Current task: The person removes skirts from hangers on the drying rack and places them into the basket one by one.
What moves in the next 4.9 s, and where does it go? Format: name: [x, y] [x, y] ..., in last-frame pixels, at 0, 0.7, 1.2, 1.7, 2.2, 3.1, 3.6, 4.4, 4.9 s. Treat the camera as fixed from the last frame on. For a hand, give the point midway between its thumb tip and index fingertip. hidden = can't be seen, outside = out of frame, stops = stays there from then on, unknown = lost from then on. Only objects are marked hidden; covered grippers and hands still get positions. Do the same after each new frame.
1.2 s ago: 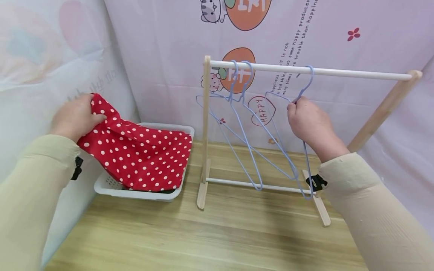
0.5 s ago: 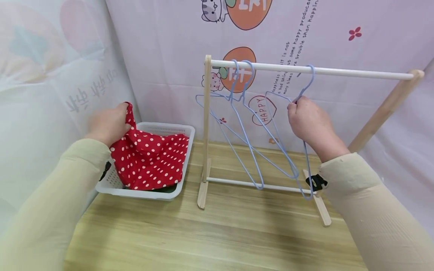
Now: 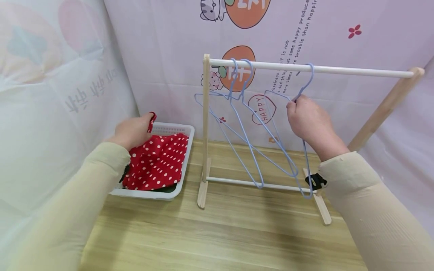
red polka-dot skirt: [154, 160] [164, 164] [163, 164] [163, 160] [162, 160] [163, 161] [164, 162] [162, 169] [162, 169]
left hand: [156, 128] [180, 144] [182, 151] [180, 166] [180, 167] [167, 161] [167, 163] [176, 146] unknown

